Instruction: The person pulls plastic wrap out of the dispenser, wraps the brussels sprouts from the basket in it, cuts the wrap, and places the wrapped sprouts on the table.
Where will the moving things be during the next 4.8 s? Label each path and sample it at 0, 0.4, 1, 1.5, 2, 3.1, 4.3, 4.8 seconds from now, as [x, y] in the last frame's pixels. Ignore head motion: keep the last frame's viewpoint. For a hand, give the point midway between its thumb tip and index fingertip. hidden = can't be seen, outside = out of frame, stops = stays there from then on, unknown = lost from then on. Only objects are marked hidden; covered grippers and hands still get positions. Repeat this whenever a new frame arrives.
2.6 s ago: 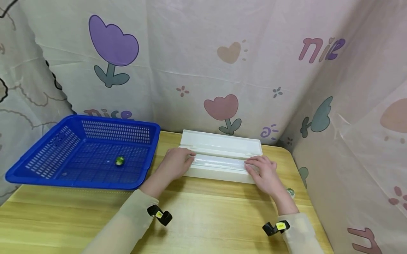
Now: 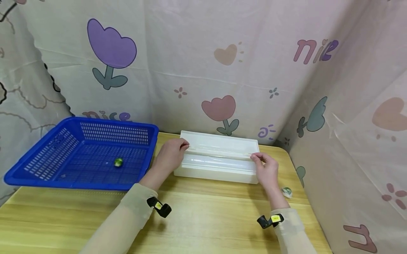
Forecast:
clear plastic wrap sheet: [221, 155] [221, 155] [221, 152] [222, 148] [223, 142] [227, 125] [230, 127] [231, 141]
left hand: [183, 147] [183, 146] [183, 142] [184, 134] [185, 121] [186, 90] [188, 93] [184, 121]
right hand: [250, 156] [251, 156] [255, 152] [258, 147] [265, 134] [279, 103] [289, 109] [297, 135]

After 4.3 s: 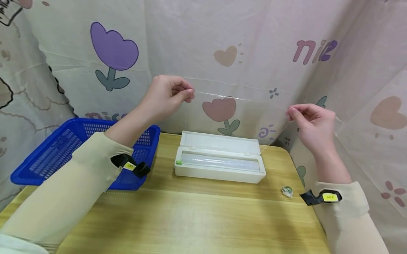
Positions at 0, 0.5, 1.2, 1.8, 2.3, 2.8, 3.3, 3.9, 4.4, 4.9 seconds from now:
clear plastic wrap sheet: [230, 127] [231, 141] [230, 183] [223, 204] [218, 206] [217, 210] stops
left hand: [189, 93] [185, 121] [178, 197] [171, 229] [168, 240] [167, 248] [169, 249] [169, 247] [165, 243] [161, 219]
right hand: [288, 109] [296, 134] [297, 187] [277, 231] [258, 246] [254, 251] [251, 245] [252, 250] stops

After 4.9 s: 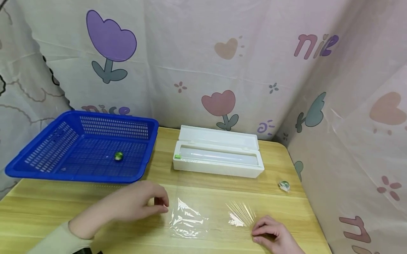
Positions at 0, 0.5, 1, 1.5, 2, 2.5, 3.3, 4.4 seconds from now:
green brussels sprout: [119, 156] [119, 156] [119, 156] [119, 156] [119, 156] [126, 149] [156, 157] [195, 191]
left hand: [161, 213] [126, 152] [115, 136] [116, 151] [116, 157] [123, 151] [150, 158] [192, 195]

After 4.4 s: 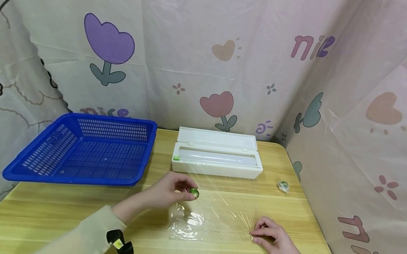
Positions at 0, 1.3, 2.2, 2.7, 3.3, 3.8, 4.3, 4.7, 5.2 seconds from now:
clear plastic wrap sheet: [214, 207] [215, 202] [215, 207] [215, 204] [215, 197] stops
green brussels sprout: [194, 193] [216, 220] [213, 217] stops
left hand: [191, 196] [215, 225] [178, 243] [169, 238] [173, 215] [173, 212] [171, 211] [189, 212] [207, 223]
right hand: [249, 241] [249, 241] [250, 244] [251, 237] [248, 222] [247, 220] [253, 218] [235, 214] [206, 221]

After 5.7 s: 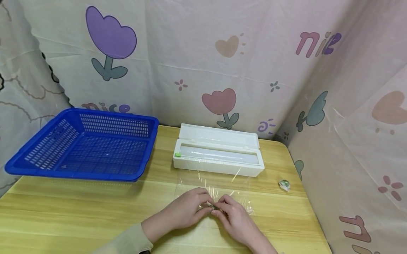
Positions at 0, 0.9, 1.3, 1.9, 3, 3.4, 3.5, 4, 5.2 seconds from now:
clear plastic wrap sheet: [215, 190] [215, 184] [214, 182] [215, 180] [214, 176] [214, 176] [214, 176] [214, 176] [207, 179]
green brussels sprout: [212, 207] [212, 201] [211, 197] [212, 191] [211, 185] [211, 182] stops
left hand: [209, 211] [207, 202] [207, 201] [209, 193] [207, 187] [208, 186] [208, 185] [206, 184] [179, 152]
right hand: [208, 212] [206, 205] [206, 200] [210, 196] [208, 188] [209, 186] stops

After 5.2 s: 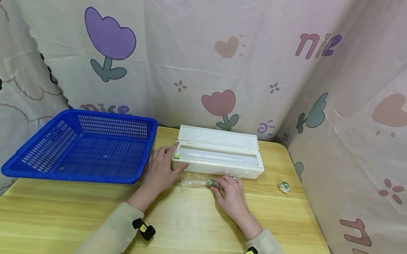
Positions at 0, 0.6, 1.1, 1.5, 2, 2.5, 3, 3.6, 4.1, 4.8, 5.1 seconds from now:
green slide cutter: [177, 156] [177, 156] [177, 156] [177, 156] [177, 156] [176, 156] [187, 158] [229, 162] [256, 166] [260, 167] hidden
right hand: [207, 186] [208, 186] [205, 174] [191, 161] [174, 156] [170, 158] [182, 160] [224, 164] [253, 168] [257, 169] [250, 170]

